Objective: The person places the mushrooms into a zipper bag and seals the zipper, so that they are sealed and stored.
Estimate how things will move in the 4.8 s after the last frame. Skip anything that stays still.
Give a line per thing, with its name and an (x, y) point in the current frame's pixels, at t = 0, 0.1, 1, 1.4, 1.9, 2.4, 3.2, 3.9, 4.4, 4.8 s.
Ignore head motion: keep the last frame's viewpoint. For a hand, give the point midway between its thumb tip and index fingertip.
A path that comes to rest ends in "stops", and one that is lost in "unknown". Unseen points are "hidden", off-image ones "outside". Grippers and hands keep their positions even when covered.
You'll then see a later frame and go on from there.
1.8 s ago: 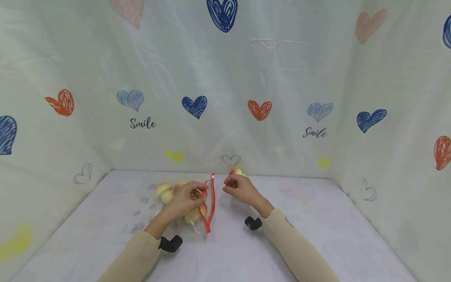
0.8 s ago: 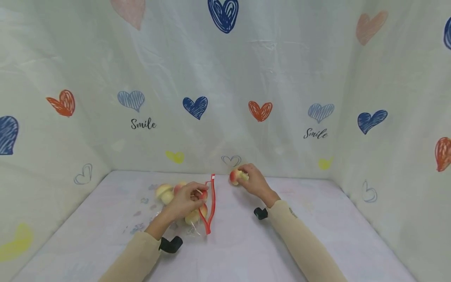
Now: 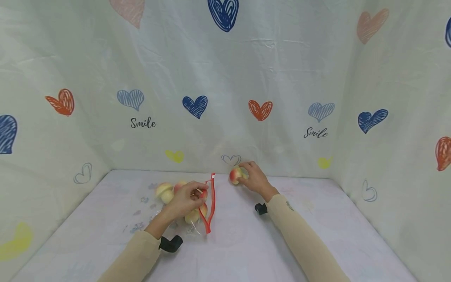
red-capped yellow toy mushroom: (238, 175) (238, 175) (237, 176) (237, 176) (236, 176) (234, 179) (226, 185) (224, 191) (220, 195) (217, 201)
right hand: (236, 174) (236, 174) (232, 176) (232, 176) (231, 177) (229, 179) (221, 186) (220, 193) (217, 197) (214, 201)

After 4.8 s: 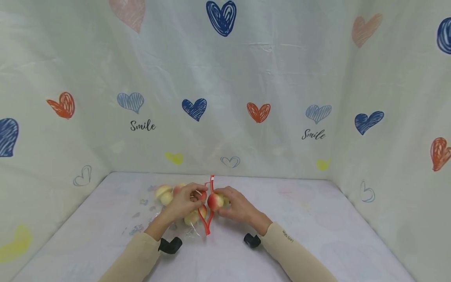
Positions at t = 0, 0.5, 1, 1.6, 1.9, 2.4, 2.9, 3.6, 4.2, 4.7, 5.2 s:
red-capped yellow toy mushroom: (216, 202) (215, 204) (213, 205) (212, 206) (211, 208) (211, 208) (209, 208) (207, 210) (205, 210) (204, 210) (201, 211)
right hand: (213, 203) (211, 205) (210, 208) (207, 210) (206, 211) (206, 211) (206, 211) (207, 212) (209, 211) (207, 212) (204, 213)

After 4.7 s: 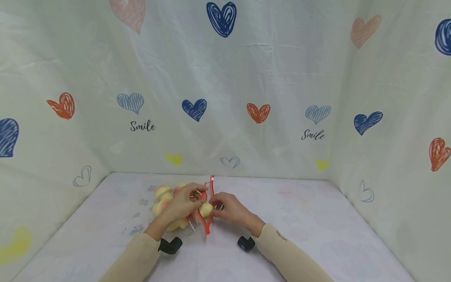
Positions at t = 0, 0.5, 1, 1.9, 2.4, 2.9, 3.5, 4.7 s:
red-capped yellow toy mushroom: (204, 211) (201, 211) (198, 213) (195, 214) stops
right hand: (207, 212) (204, 213) (202, 214) (202, 215) (202, 216) (208, 211) (212, 205) (219, 199)

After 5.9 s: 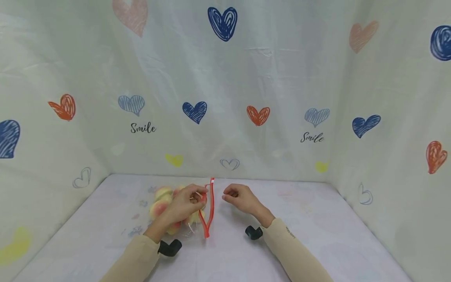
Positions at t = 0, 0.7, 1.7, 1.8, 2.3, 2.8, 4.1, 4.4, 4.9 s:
left hand: (203, 200) (203, 200) (203, 193) (203, 192) (205, 185) (205, 181) (207, 177) stops
right hand: (220, 198) (220, 194) (219, 191) (219, 190) (217, 186) (214, 184) (209, 183) stops

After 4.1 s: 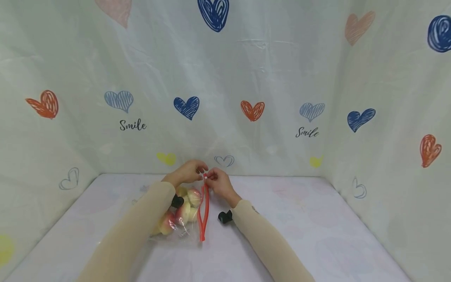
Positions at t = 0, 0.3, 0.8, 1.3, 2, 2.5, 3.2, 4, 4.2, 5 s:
right hand: (203, 181) (204, 180) (204, 179) (204, 180) (204, 181) (205, 183) (205, 185) (205, 186) (205, 186) (205, 190)

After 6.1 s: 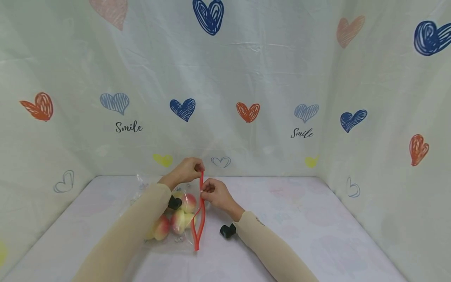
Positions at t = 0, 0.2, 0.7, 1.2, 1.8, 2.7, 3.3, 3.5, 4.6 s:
right hand: (200, 194) (199, 196) (199, 199) (198, 200) (197, 204) (196, 210) (196, 214) (197, 215) (196, 219)

